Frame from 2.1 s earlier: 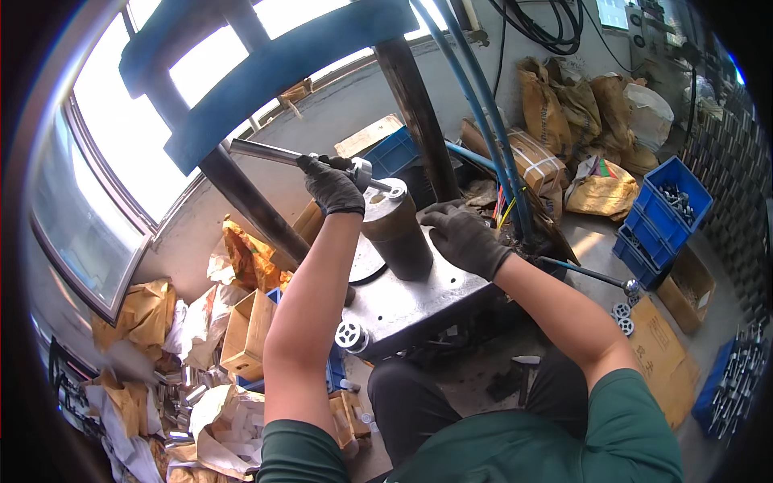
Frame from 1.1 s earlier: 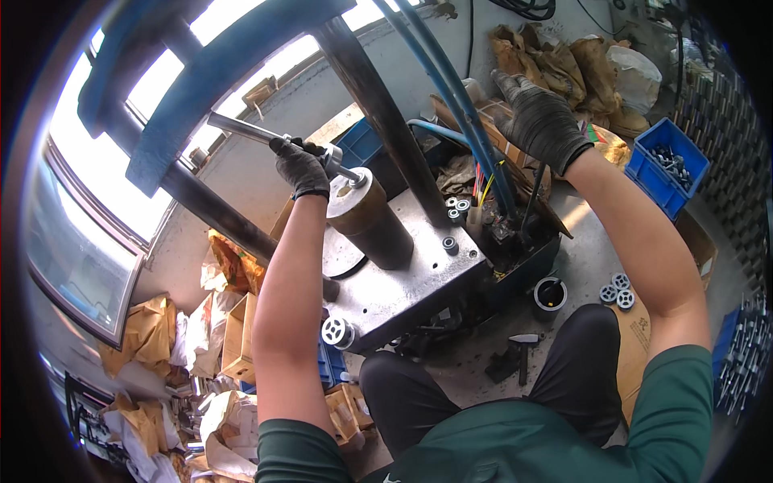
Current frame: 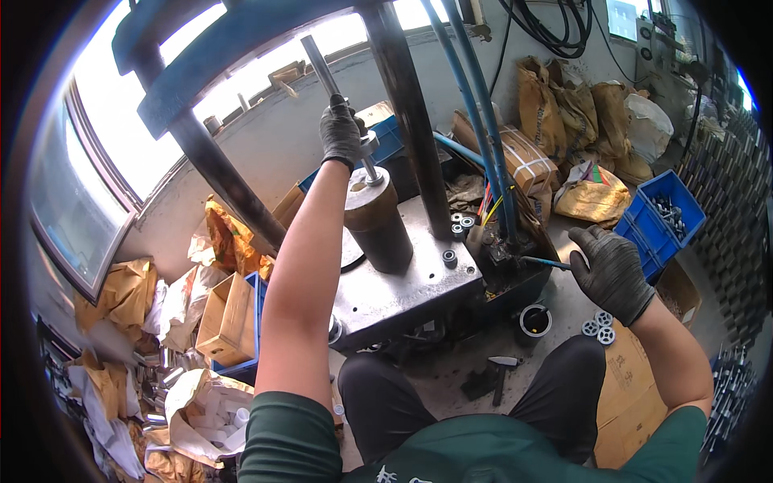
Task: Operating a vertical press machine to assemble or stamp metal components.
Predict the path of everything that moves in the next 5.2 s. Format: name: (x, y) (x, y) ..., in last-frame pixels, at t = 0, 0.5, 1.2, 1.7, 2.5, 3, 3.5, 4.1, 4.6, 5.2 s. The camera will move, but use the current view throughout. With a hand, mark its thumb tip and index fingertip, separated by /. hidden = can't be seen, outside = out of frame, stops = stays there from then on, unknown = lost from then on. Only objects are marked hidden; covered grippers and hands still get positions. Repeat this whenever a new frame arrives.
steel shaft with fitted rotor and bearings: (353, 126) (354, 126) (354, 129) (355, 131) (355, 131) (353, 134) (402, 283) (430, 315) (471, 350) (627, 415)
blue press lever with ball knob: (560, 266) (563, 287) (564, 291) (563, 292) (559, 284) (547, 217) (549, 244) (566, 276) stops
steel sleeve tube: (320, 65) (321, 66) (319, 60) (320, 61) (321, 63) (313, 70) (346, 262) (369, 280) stops
left hand: (332, 93)/(352, 111) (336, 93)/(351, 111) (333, 93)/(355, 111) (335, 95)/(355, 112) (336, 95)/(356, 115) (333, 100)/(352, 118) (355, 274)/(383, 267) (403, 297)/(427, 304) (444, 320)/(467, 325) (464, 344)/(468, 332)
right hand: (576, 254)/(574, 235) (582, 327)/(578, 320) (584, 338)/(578, 326) (586, 342)/(579, 330) (585, 317)/(579, 303) (536, 143)/(539, 141) (566, 187)/(567, 181) (553, 324)/(563, 306) (492, 349)/(475, 357) (629, 428)/(627, 421)

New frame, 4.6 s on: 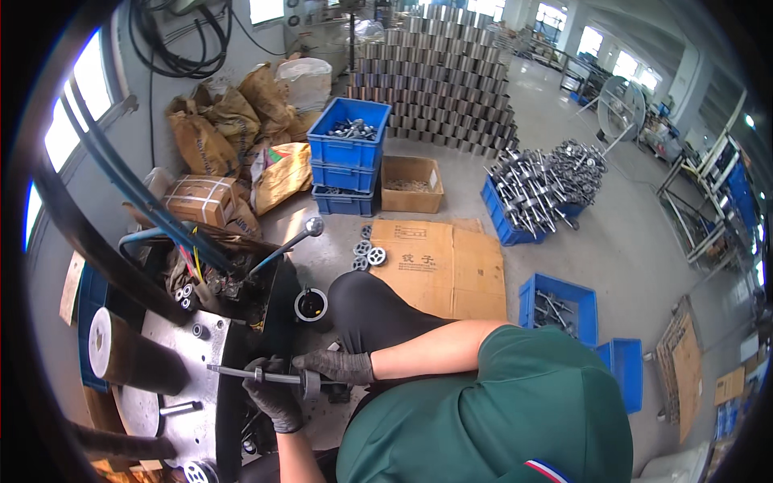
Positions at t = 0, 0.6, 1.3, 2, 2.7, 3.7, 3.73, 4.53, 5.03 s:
steel shaft with fitted rotor and bearings: (284, 378) (455, 279) (559, 303) hidden hidden hidden hidden hidden hidden
stepped steel shaft: hidden hidden hidden hidden hidden hidden hidden outside (144, 425)
left hand: (243, 379)/(262, 364) (289, 376)/(281, 366) (277, 370)/(280, 367) outside outside outside outside outside (190, 482)/outside
right hand: (292, 360)/(293, 378) (468, 282)/(462, 281) (537, 300)/(541, 293) (312, 256)/(313, 258) (323, 248)/(326, 248) (332, 250)/(332, 245) (332, 251)/(333, 246) (267, 403)/(257, 399) (138, 444)/(140, 438)

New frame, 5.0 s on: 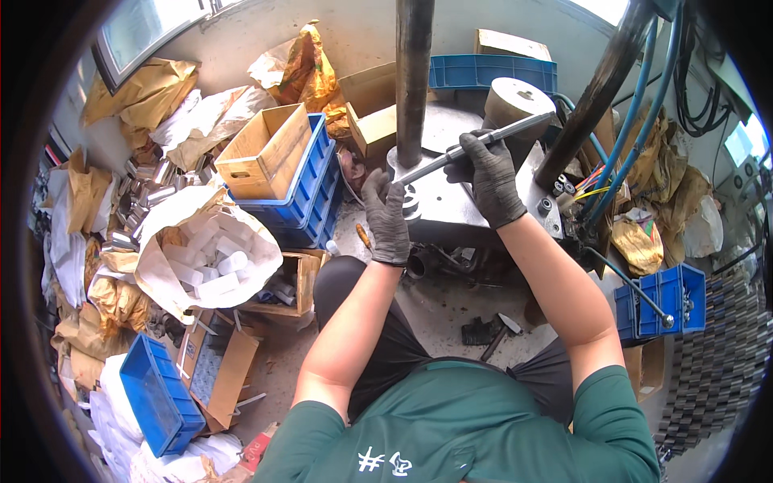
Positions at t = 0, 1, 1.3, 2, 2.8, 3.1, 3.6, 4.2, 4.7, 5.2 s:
stepped steel shaft: (473, 146) (410, 144) (479, 200) (535, 222) (533, 263) (532, 265) (523, 270) (519, 267) (500, 259) (493, 245)
round slotted metal rotor: (407, 197) (399, 196) (412, 193) (508, 261) (514, 321) (511, 325) (508, 324) (515, 328) (520, 319) (515, 291)
small ball bearing: (545, 204) (545, 204) (545, 204) hidden hidden (549, 205) (548, 214) (521, 241) (490, 234) (479, 211)
small ball bearing: (542, 210) (542, 210) (542, 210) hidden hidden (536, 201) (517, 197) stops
left hand: (405, 187)/(380, 171) (409, 213)/(388, 188) (406, 215)/(386, 186) (514, 268)/(513, 247) (530, 299)/(528, 304) (529, 303)/(526, 308) (524, 298)/(522, 309) (528, 299)/(528, 308) (522, 284)/(528, 298) (508, 256)/(514, 272)
right hand: (460, 136)/(460, 139) (406, 159)/(404, 162) (460, 192)/(453, 190) (510, 229)/(511, 231) (545, 210)/(550, 206) (545, 214)/(547, 206) (546, 215)/(548, 212) (534, 242)/(534, 233) (602, 270)/(603, 262) (642, 297)/(644, 282)

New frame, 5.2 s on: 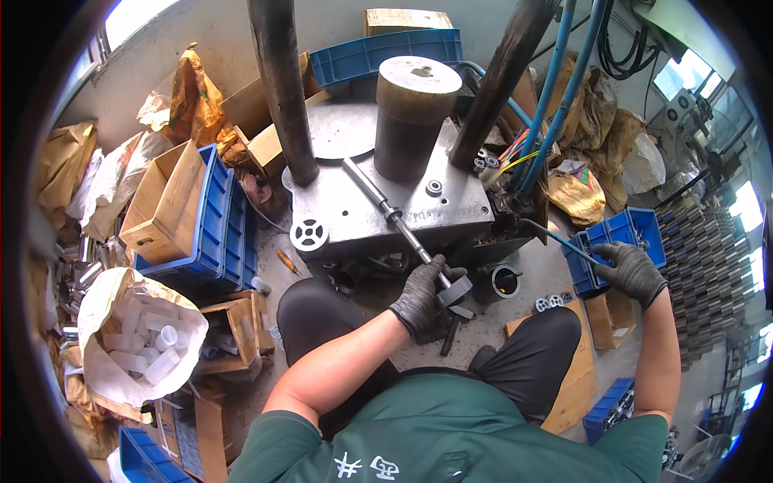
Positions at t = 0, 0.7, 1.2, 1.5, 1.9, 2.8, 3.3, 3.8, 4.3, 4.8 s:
blue press lever with ball knob: (572, 246) (576, 249) (584, 254) (585, 252) (582, 251) (566, 272) (570, 267) (566, 273) (583, 209) (555, 268)
steel sleeve tube: (365, 182) (328, 64) outside outside outside outside outside outside outside outside
stepped steel shaft: (418, 248) (380, 160) (384, 15) (395, 9) (401, 15) (417, 14) (417, 15) (416, 21) (422, 21) (422, 19)
round slotted metal rotor: (454, 291) (416, 218) (405, 66) (398, 64) (402, 69) (415, 72) (416, 70) (415, 72) (419, 69) (421, 69)
small ball bearing: (394, 215) (371, 123) outside outside outside outside outside outside outside outside
left hand: (438, 255)/(448, 270) (418, 190)/(415, 196) (412, 41)/(405, 46) (410, 38)/(405, 44) (415, 43)/(407, 51) (429, 35)/(418, 41) (425, 38)/(419, 44) (427, 41)/(419, 47) (434, 38)/(422, 48) (434, 35)/(424, 41)
right hand: (598, 268)/(597, 250) (591, 276)/(588, 263) (591, 276)/(584, 262) (592, 277)/(586, 266) (590, 280)/(586, 271) (573, 325)/(570, 315) (584, 312)/(578, 303) (576, 322)/(573, 317) (628, 158)/(630, 145) (568, 333)/(567, 328)

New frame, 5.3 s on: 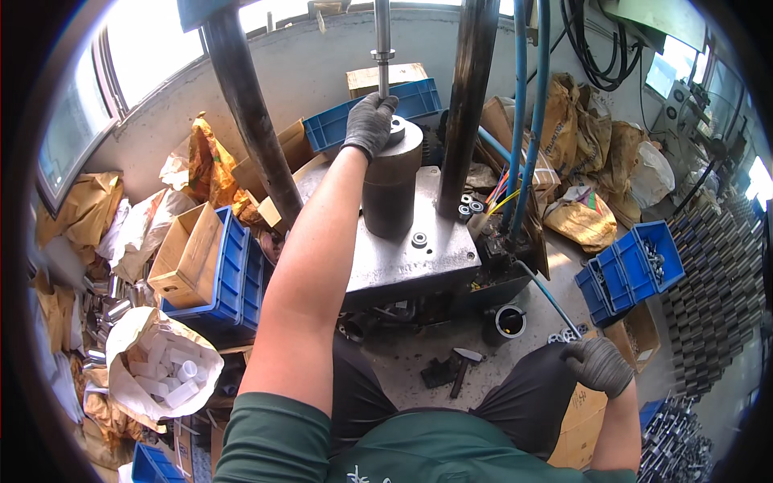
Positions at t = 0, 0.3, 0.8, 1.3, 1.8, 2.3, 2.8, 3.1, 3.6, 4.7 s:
blue press lever with ball knob: (552, 302) (551, 304) (566, 277) (562, 282) (557, 297) (555, 299) (554, 302) (554, 302) (558, 298) (567, 245)
steel sleeve tube: (382, 23) (382, 28) (381, 33) (382, 33) (380, 32) (381, 36) (381, 42) stops
stepped steel shaft: (384, 82) (383, 85) (383, 87) (384, 87) (382, 87) (383, 90) (383, 102) (384, 104) stops
small ball bearing: (383, 54) (382, 59) (383, 65) (383, 65) (382, 67) (381, 72) (382, 77) (382, 83) (382, 86) (383, 89)
right hand: (569, 361)/(566, 354) (568, 363)/(567, 361) (602, 272)/(599, 263) (590, 291)/(590, 277) (576, 345)/(570, 337) (574, 353)/(567, 344) (569, 365)/(566, 359) (569, 360)/(568, 356) (575, 352)/(569, 342) (592, 190)/(598, 186)

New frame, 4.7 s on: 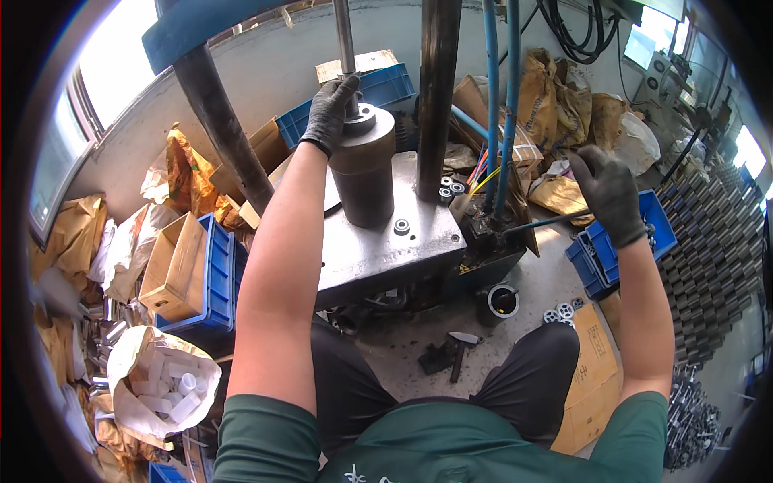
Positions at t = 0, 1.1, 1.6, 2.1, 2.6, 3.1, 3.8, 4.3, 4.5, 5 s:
blue press lever with ball knob: (552, 220) (558, 202) (565, 208) (595, 270) (595, 270) (595, 270) (595, 270) (585, 236) (572, 201) (564, 217)
steel sleeve tube: (344, 36) (345, 30) (345, 30) (345, 30) (345, 30) (336, 29) (289, 11) (293, 7) (301, 3) outside
stepped steel shaft: (351, 99) (360, 89) (360, 89) (360, 89) (360, 89) (351, 90) (354, 71) (352, 71) (357, 67) (378, 65)
round slotted metal rotor: (356, 120) (362, 116) (362, 116) (362, 116) (362, 116) (360, 117) (367, 89) (364, 85) (366, 85) (383, 80)
small ball bearing: (401, 226) (401, 226) (422, 254) (448, 291) (464, 257) (408, 142) (383, 121) (377, 123) stops
left hand: (354, 74)/(358, 88) (363, 129)/(363, 115) (405, 264)/(400, 243) (442, 289)/(444, 276) (341, 100)/(336, 95) (345, 61)/(347, 80) (311, 41)/(338, 60) (311, 37)/(333, 55) (314, 32)/(336, 51) (371, 18)/(376, 42)
right hand: (574, 162)/(580, 157) (554, 126)/(561, 132) (567, 138)/(568, 141) (494, 316)/(498, 291) (457, 268)/(457, 255) (405, 156)/(410, 148) (498, 250)/(500, 240) (592, 207)/(595, 199) (582, 129)/(588, 112) (571, 157)/(576, 136)

